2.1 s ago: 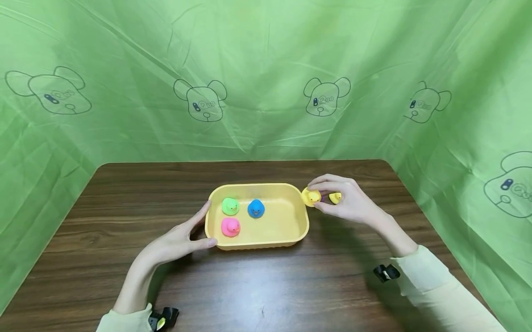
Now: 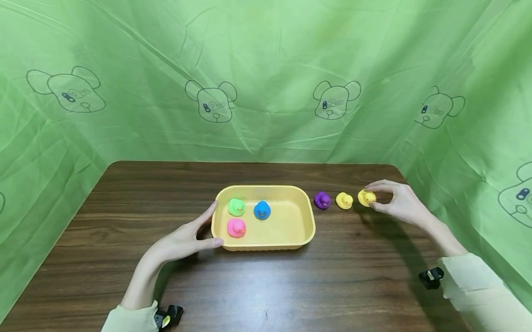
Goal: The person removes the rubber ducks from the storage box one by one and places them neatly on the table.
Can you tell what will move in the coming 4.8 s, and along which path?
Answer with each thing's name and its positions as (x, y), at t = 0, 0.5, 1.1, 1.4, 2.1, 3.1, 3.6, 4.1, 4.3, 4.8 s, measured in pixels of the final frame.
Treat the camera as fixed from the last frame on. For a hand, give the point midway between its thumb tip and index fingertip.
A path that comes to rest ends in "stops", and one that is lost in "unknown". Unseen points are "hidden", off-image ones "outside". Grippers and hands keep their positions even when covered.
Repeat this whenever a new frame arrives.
right hand: (368, 196) (370, 200) (367, 202) (366, 201) (366, 200) (366, 197) (373, 191) (370, 184) (367, 183) (357, 179)

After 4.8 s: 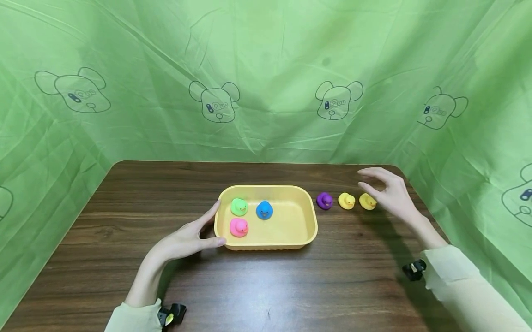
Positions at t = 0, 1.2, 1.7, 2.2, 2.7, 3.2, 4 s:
right hand: (360, 179) (322, 179) (308, 180) (290, 183) (273, 187) (263, 193) (259, 204)

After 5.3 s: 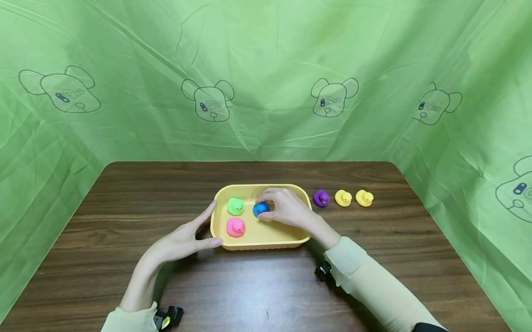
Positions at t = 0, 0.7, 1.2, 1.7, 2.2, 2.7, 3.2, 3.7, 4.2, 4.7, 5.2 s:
blue rubber duck: (262, 209) (261, 208) (262, 207) (267, 202) (277, 199) (285, 198) (295, 198) (305, 198) (314, 199) (321, 199) (324, 205)
right hand: (255, 213) (254, 211) (255, 209) (260, 205) (271, 203) (280, 201) (290, 201) (300, 202) (310, 202) (318, 203) (322, 208)

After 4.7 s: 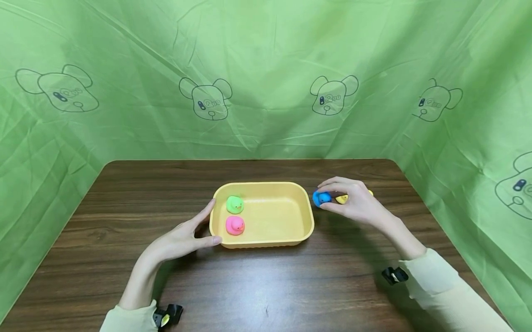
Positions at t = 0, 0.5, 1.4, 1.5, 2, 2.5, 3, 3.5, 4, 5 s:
blue rubber duck: (322, 198) (324, 203) (324, 217) stops
right hand: (318, 203) (322, 207) (322, 219) (322, 220) (321, 220) (320, 219) (320, 218) (320, 218) (326, 213) (320, 198)

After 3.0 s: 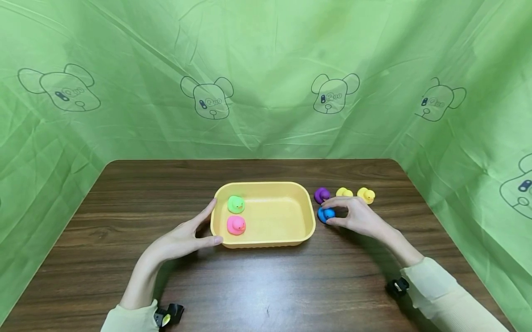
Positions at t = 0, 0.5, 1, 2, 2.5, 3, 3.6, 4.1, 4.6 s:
right hand: (324, 217) (324, 217) (330, 212) (324, 197) (309, 192) (294, 191) (276, 191) (266, 193) (248, 202)

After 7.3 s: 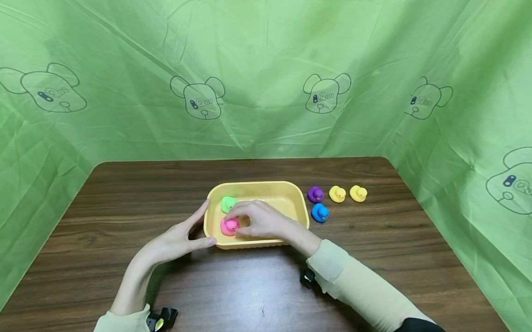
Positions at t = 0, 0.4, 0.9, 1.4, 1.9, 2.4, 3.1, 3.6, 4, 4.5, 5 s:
pink rubber duck: (229, 226) (229, 227) (230, 226) (230, 225) (231, 222) (238, 217) (252, 208) (265, 202) (276, 198) (291, 195) (303, 195)
right hand: (227, 229) (228, 230) (227, 230) (226, 228) (227, 225) (232, 221) (249, 212) (262, 206) (274, 201) (290, 199) (303, 197)

